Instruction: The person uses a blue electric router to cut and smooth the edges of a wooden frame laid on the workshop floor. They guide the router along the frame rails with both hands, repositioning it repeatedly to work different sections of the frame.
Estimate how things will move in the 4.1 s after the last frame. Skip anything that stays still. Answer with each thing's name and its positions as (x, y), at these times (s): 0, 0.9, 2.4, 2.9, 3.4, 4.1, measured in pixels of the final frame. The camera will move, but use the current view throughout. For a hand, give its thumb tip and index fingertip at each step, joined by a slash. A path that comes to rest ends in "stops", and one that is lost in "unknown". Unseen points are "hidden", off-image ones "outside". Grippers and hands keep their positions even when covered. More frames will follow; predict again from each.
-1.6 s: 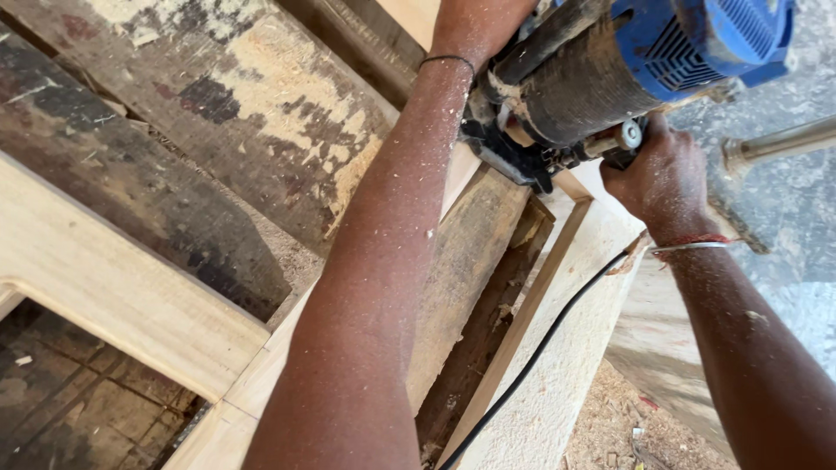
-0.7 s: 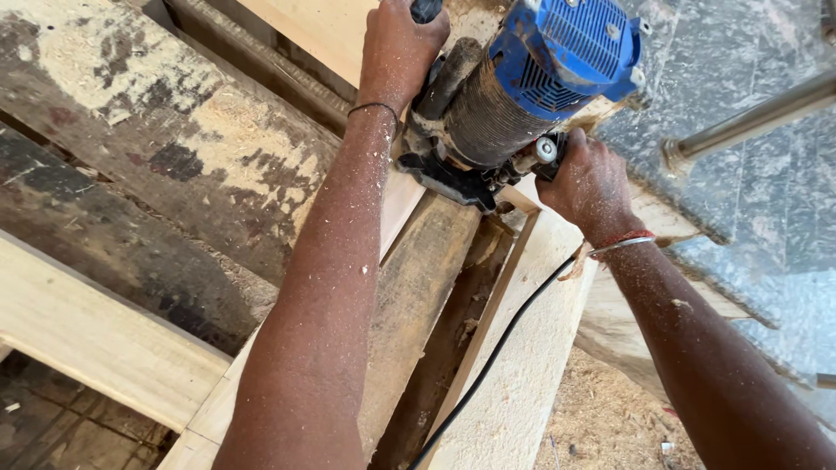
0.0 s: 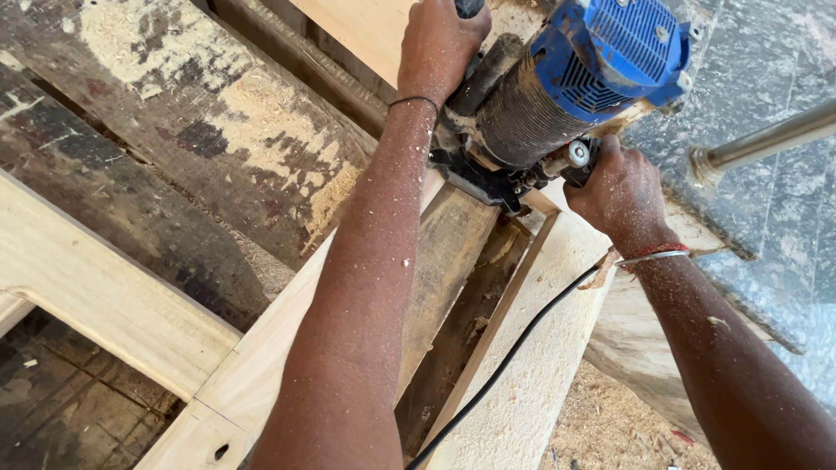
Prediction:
blue electric router: (549, 99) (558, 110) (587, 121) (612, 134) (629, 140) (647, 148)
left hand: (483, 11)/(460, 17) (490, 25)/(473, 27) (535, 26)/(510, 24) (559, 36)/(532, 33) (575, 43)/(550, 40) (593, 50)/(565, 45)
right hand: (575, 183)/(603, 154) (581, 191)/(607, 159) (606, 201)/(634, 172) (628, 213)/(656, 184) (643, 220)/(667, 189) (653, 231)/(679, 203)

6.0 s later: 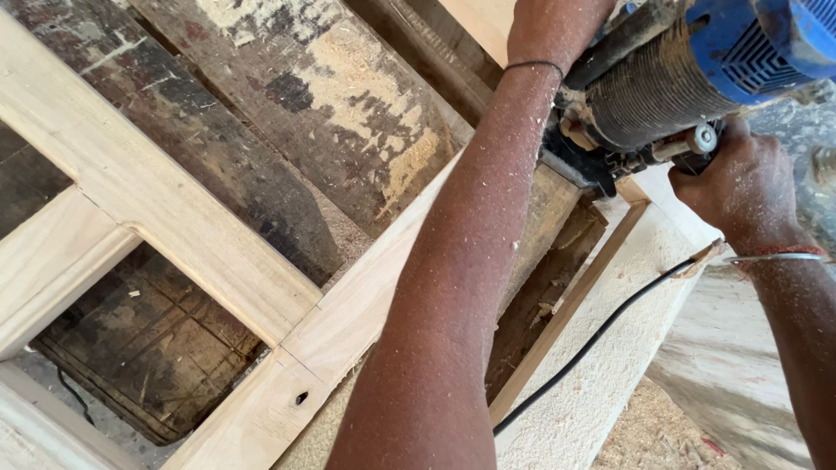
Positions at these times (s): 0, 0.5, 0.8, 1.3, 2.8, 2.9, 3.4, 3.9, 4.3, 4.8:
blue electric router: (677, 81) (726, 139) (728, 144) (726, 143) (724, 148) (726, 148) (726, 149) (729, 149) stops
left hand: outside (675, 23)/(645, 26) (682, 33)/(653, 42) (681, 30)/(659, 31) (685, 34)/(658, 34) (685, 34)/(657, 37) (689, 31)/(658, 32) (689, 29)/(665, 16) stops
right hand: (680, 174)/(717, 132) (718, 221)/(760, 190) (720, 229)/(762, 198) (723, 230)/(761, 200) (721, 231)/(757, 208) (721, 231)/(759, 210) (722, 229)/(760, 211) (723, 235)/(759, 208) (726, 234)/(763, 213) (726, 236)/(766, 212)

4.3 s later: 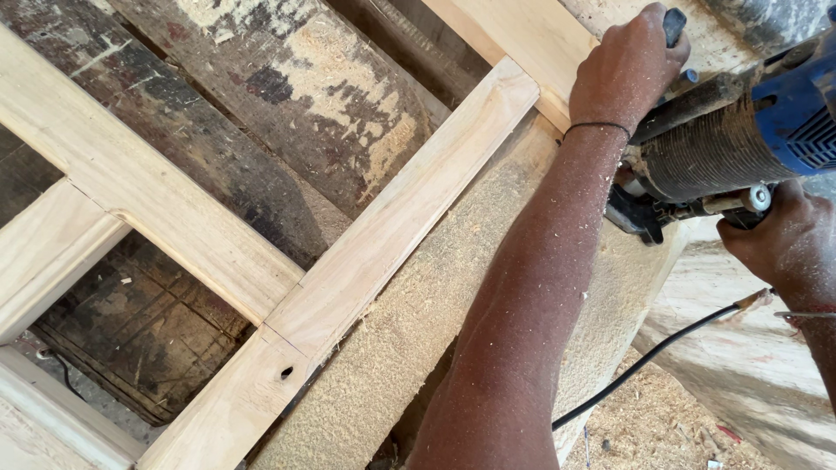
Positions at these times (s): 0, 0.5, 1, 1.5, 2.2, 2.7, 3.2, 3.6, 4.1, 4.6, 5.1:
blue electric router: (729, 144) (732, 144) (735, 147) (740, 153) (746, 149) (715, 124) (718, 135) (720, 145) (703, 145) (700, 152) (697, 158)
left hand: (687, 26)/(662, 10) (691, 27)/(664, 12) (703, 23)/(667, 19) (701, 33)/(679, 19) (703, 37)/(670, 46) (677, 26)/(643, 41) (678, 23)/(647, 38) (688, 34)/(661, 37) (672, 40)/(637, 51) (676, 41)/(635, 54) (671, 49)/(632, 63)
right hand: (727, 224)/(764, 202) (728, 226)/(766, 201) (734, 231)/(773, 202) (725, 227)/(760, 198) (725, 220)/(757, 196) (716, 200)/(748, 176) (719, 208)/(755, 180) (725, 222)/(763, 196) (711, 226)/(745, 192) (709, 231)/(744, 198) (708, 237)/(743, 208)

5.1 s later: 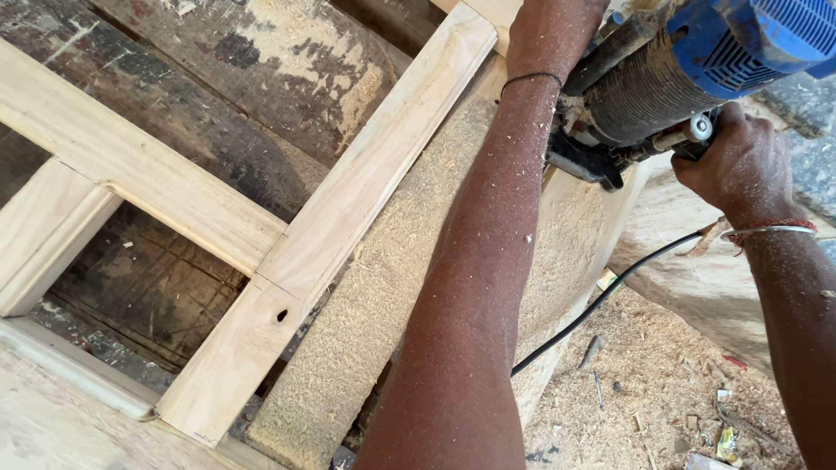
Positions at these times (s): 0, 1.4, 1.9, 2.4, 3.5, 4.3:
blue electric router: (662, 81) (655, 99) (655, 111) (663, 115) (658, 134) (651, 142)
right hand: (683, 161)/(714, 127) (676, 170)/(702, 136) (674, 172)/(702, 141) (688, 178)/(711, 152) (672, 193)/(697, 171) (666, 201)/(689, 175)

